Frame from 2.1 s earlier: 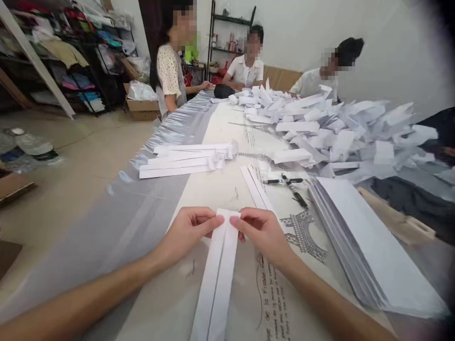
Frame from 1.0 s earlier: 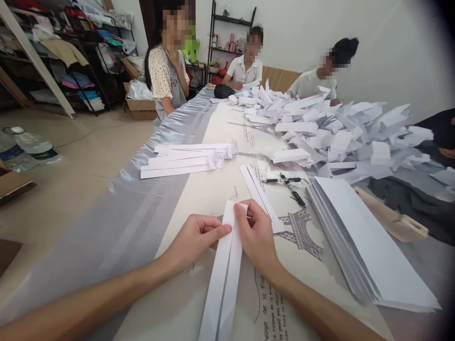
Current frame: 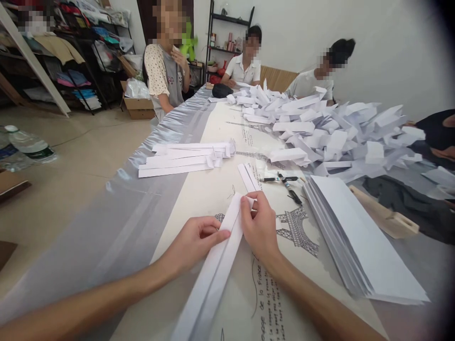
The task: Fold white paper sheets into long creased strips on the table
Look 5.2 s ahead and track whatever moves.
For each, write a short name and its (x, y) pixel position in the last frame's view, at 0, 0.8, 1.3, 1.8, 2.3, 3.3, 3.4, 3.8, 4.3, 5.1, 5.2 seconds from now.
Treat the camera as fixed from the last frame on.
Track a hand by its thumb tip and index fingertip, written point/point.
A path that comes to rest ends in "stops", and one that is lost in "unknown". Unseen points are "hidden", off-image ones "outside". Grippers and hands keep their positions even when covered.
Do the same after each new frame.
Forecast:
wide folded white paper strip: (215, 263) (212, 229) (210, 229) (209, 228) (208, 227) (211, 227) (215, 222) (220, 220) stops
left hand: (232, 231)/(222, 241) (209, 228)/(216, 224) (209, 226)/(217, 230) (212, 229)/(223, 229) (200, 233)/(213, 227) (203, 229)/(215, 225) (197, 223)/(209, 219) (184, 215)/(197, 210) (188, 213)/(193, 204) (205, 222)/(215, 220) unknown
right hand: (243, 198)/(245, 206) (239, 237)/(224, 228) (237, 240)/(222, 228) (235, 241)/(220, 239) (236, 245)/(222, 236) (223, 255)/(217, 221) (228, 251)/(221, 219) unknown

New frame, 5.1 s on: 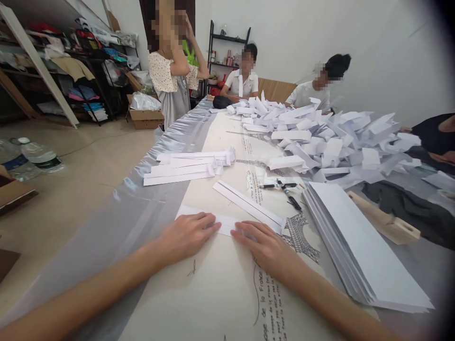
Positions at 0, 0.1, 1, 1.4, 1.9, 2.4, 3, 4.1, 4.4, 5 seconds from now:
wide folded white paper strip: (225, 224) (225, 224) (225, 224) (225, 225) (225, 224) (225, 225) (228, 225) (227, 226) (207, 247) (230, 261)
right hand: (258, 239)/(231, 233) (258, 240)/(233, 231) (266, 243)/(236, 231) (259, 250)/(238, 234) (259, 251)/(241, 236) (263, 250)/(245, 231) (278, 268)/(268, 238) (279, 247)/(267, 238) (259, 225)/(257, 216) (250, 210)/(250, 224)

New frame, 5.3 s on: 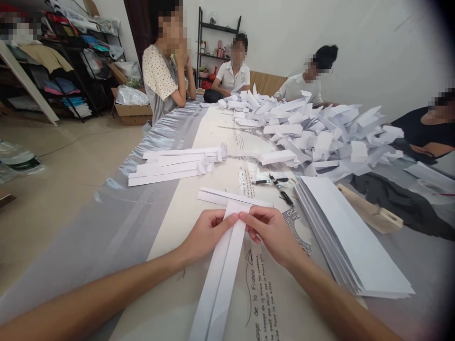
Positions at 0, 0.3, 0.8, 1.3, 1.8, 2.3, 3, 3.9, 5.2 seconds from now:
wide folded white paper strip: (223, 267) (226, 268) (225, 269) (223, 267) (230, 263) (240, 260) (247, 259) (252, 263) (244, 248)
narrow folded white paper strip: (235, 200) (235, 200) (235, 200) (235, 200) (235, 200) (235, 200) (235, 200) (235, 200) (262, 216)
left hand: (241, 213)/(245, 231) (243, 217)/(244, 236) (247, 227)/(243, 243) (246, 225)/(243, 245) (231, 207)/(231, 225) (228, 205)/(228, 220) (233, 210)/(227, 220) (228, 206)/(217, 223) (202, 212)/(200, 220)
right hand: (239, 213)/(249, 230) (238, 214)/(250, 230) (238, 213)/(253, 231) (242, 207)/(249, 230) (235, 218)/(242, 238) (235, 217)/(240, 233) (238, 225)/(244, 236) (239, 224)/(243, 237) (235, 243)/(230, 233)

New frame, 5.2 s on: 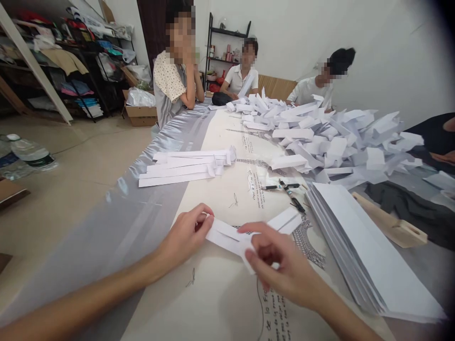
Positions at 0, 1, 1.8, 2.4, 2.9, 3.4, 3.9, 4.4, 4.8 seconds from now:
wide folded white paper strip: (257, 256) (257, 253) (237, 239) (236, 234) stops
left hand: (213, 216)/(210, 223) (209, 222)/(202, 229) (202, 240)/(205, 233) (196, 234)/(203, 226) (195, 234)/(205, 231) (195, 233)/(203, 232) (195, 233)/(202, 231) (195, 234)/(205, 230) (197, 236)/(210, 218)
right hand: (249, 250)/(243, 240) (235, 253)/(219, 246) (260, 252)/(250, 237) (271, 248)/(258, 238) (270, 239)/(258, 232) (274, 244)/(266, 242) (275, 250)/(265, 243) (276, 251)/(267, 243) (269, 251)/(260, 229)

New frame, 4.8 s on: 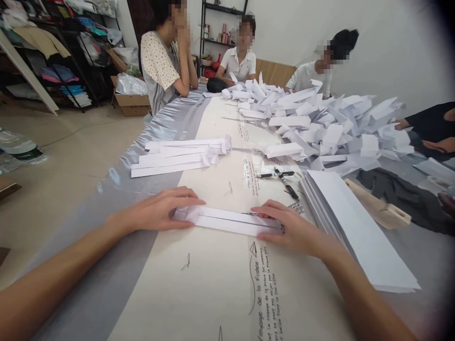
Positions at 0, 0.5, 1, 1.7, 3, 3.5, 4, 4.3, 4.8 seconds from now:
wide folded white paper strip: (227, 221) (231, 216) (229, 222) (230, 222) (229, 213) (227, 208) (228, 210) (232, 211) (231, 219)
left hand: (191, 223)/(204, 206) (192, 211)/(196, 214) (196, 216)/(184, 222) (194, 226)/(203, 217) (189, 207)/(198, 201) (186, 204)/(190, 204) (186, 205)/(194, 205) (189, 211)/(202, 213) (195, 220)/(202, 221)
right hand: (261, 235)/(253, 215) (263, 226)/(257, 220) (262, 225)/(261, 232) (263, 232)/(251, 222) (266, 220)/(256, 219) (268, 217)/(262, 222) (269, 216)/(261, 218) (275, 216)/(265, 215) (281, 224)/(269, 226)

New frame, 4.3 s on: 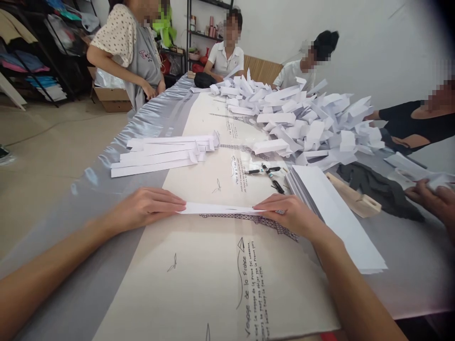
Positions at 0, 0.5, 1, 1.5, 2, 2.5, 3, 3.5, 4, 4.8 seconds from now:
wide folded white paper strip: (219, 209) (219, 216) (215, 217) stops
left hand: (175, 211)/(188, 212) (181, 220)/(188, 221) (182, 220)/(189, 220) (179, 221)/(184, 219) (180, 221)/(185, 198) (180, 222)/(181, 208) (181, 220)/(179, 206) (178, 217)/(180, 207) (176, 207)/(169, 206) (173, 203)/(164, 210)
right hand: (261, 212)/(251, 211) (267, 219)/(256, 222) (217, 226)/(205, 225) (197, 227)/(183, 215) (197, 226)/(183, 216) (198, 226)/(182, 216) (198, 225)/(181, 217) (196, 224)/(182, 218) stops

